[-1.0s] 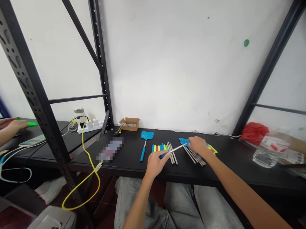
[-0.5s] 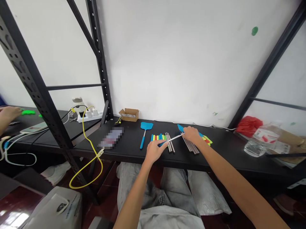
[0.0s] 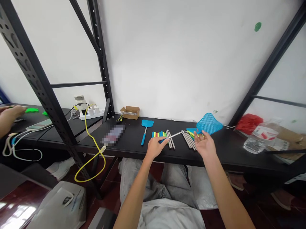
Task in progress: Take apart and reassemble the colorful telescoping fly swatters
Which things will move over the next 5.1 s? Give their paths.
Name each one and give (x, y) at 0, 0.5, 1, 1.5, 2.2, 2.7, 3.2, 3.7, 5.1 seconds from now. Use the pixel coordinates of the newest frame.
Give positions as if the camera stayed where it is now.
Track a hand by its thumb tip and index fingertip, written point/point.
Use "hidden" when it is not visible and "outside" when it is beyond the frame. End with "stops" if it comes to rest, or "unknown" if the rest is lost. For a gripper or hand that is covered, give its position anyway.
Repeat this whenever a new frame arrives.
metal rod with blue handle: (170, 137) (173, 140) (173, 140) (173, 140) (174, 141) (173, 140) (173, 140) stops
blue swatter head: (209, 124) (198, 133) (199, 133) (199, 133) (198, 135) (200, 133) stops
right hand: (201, 130)/(204, 133) (193, 136)/(192, 138) (191, 136)/(191, 136) (191, 136)/(190, 136) (190, 137)/(192, 139) (190, 136)/(188, 135) (191, 136)/(188, 136) (190, 136)/(186, 136) (194, 135)/(188, 136)

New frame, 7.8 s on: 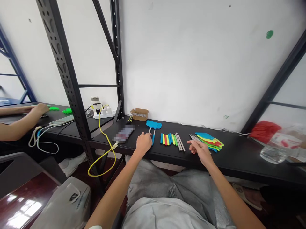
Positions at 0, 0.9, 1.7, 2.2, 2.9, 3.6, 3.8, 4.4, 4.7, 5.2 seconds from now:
blue handle grip: (162, 139) (162, 139) (161, 137) (168, 137) (181, 150) (175, 142) (173, 141) (177, 144) stops
telescoping metal rod: (181, 142) (181, 142) (191, 136) (197, 134) (202, 140) (204, 141) (203, 142) (196, 142) stops
left hand: (149, 137)/(151, 136) (159, 139)/(160, 136) (160, 141)/(162, 137) (161, 137)/(165, 135) (173, 147)/(177, 145) (170, 146)/(173, 146) (171, 145)/(172, 147) (173, 147)/(176, 145) (173, 148)/(176, 146) (174, 148)/(174, 148)
right hand: (192, 141)/(187, 143) (184, 146)/(184, 147) (193, 140)/(191, 144) (195, 139)/(194, 140) (199, 139)/(194, 139) (204, 139)/(199, 140) (203, 139)/(200, 140) (200, 139)/(200, 140) (197, 139)/(198, 141) (197, 139)/(193, 142)

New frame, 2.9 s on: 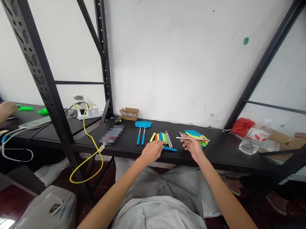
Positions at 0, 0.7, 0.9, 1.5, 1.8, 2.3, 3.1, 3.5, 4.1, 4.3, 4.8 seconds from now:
blue handle grip: (170, 149) (164, 141) (162, 140) (167, 143) (167, 145) (166, 145) (167, 143) (166, 143) (165, 142) stops
telescoping metal rod: (190, 138) (191, 139) (191, 139) (184, 140) (184, 141) (183, 140) (182, 139) (181, 139) (180, 136) (176, 136) (176, 137)
right hand: (187, 137)/(183, 137) (191, 136)/(187, 138) (191, 137)/(188, 138) (188, 137)/(188, 138) (186, 137)/(186, 139) (185, 137)/(181, 140) (189, 136)/(186, 136) (185, 138)/(183, 137) (186, 133)/(185, 133) (193, 132)/(195, 132) (193, 136)/(196, 137)

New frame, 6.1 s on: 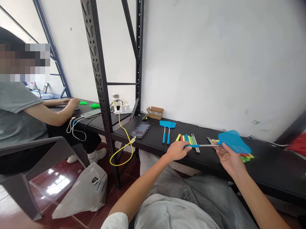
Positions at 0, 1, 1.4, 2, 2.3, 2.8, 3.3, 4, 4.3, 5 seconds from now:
blue swatter head: (233, 141) (242, 140) (243, 140) (242, 141) (240, 141) (241, 141) (246, 140) (240, 139) (239, 140) (207, 119)
blue handle grip: (194, 146) (193, 145) (194, 145) (194, 146) (194, 146) (194, 146) (194, 145) (192, 144) (193, 145) (185, 136)
telescoping metal rod: (210, 146) (212, 144) (212, 144) (212, 143) (212, 144) (212, 143) (214, 143) (208, 143) (208, 143) (194, 129)
left hand: (191, 147)/(191, 149) (192, 146)/(190, 149) (191, 147)/(190, 149) (191, 146)/(191, 151) (192, 146)/(191, 152) (192, 146)/(190, 152) (191, 146)/(190, 152) (190, 145)/(189, 150) (189, 146)/(188, 150) (185, 140)/(189, 135)
right hand: (221, 144)/(220, 142) (229, 142)/(227, 142) (227, 142)/(226, 141) (228, 142)/(227, 141) (228, 143)/(227, 140) (231, 144)/(227, 139) (233, 142)/(228, 140) (226, 140)/(220, 140) (224, 141)/(218, 141) (212, 144)/(208, 143)

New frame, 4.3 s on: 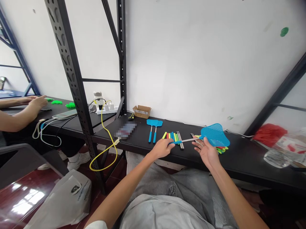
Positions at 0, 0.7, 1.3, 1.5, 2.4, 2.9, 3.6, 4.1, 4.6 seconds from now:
blue swatter head: (215, 135) (188, 117) (150, 116) (146, 122) stops
blue handle grip: (176, 142) (168, 135) (143, 133) (143, 135) stops
telescoping metal rod: (190, 140) (177, 127) (146, 125) stops
yellow handle grip: (164, 135) (164, 135) (164, 135) (164, 135) (164, 136) (164, 136) (176, 138) (179, 143) (179, 144)
telescoping metal rod: (181, 140) (181, 140) (181, 140) (181, 140) (182, 140) (193, 141) (197, 133) (206, 144) (204, 150)
left hand: (174, 144)/(173, 147) (169, 138)/(173, 133) (145, 135)/(148, 132) (145, 136)/(148, 135) (164, 138)/(165, 137) (163, 141)/(165, 141) (168, 140)/(171, 139) (171, 146)/(174, 144) (171, 147)/(174, 146)
right hand: (204, 137)/(199, 137) (194, 141)/(191, 140) (193, 141)/(190, 142) (193, 142)/(190, 142) (185, 147)/(182, 148) (193, 148)/(193, 145) (200, 140)/(199, 139) (199, 139)/(195, 140) (213, 137)/(196, 144)

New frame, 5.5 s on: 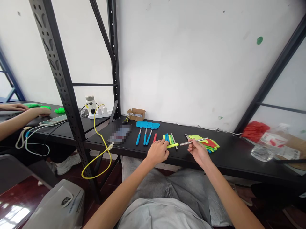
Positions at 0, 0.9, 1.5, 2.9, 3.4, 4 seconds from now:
telescoping metal rod: (194, 141) (194, 142) (192, 143) (188, 141) (186, 137) (186, 138)
yellow swatter head: (197, 138) (197, 138) (197, 138) (197, 138) (199, 138) (203, 133)
right hand: (193, 139)/(189, 140) (194, 138)/(189, 141) (192, 139)/(187, 141) (188, 141)/(186, 140) (199, 144)/(199, 145) (205, 140)/(205, 136)

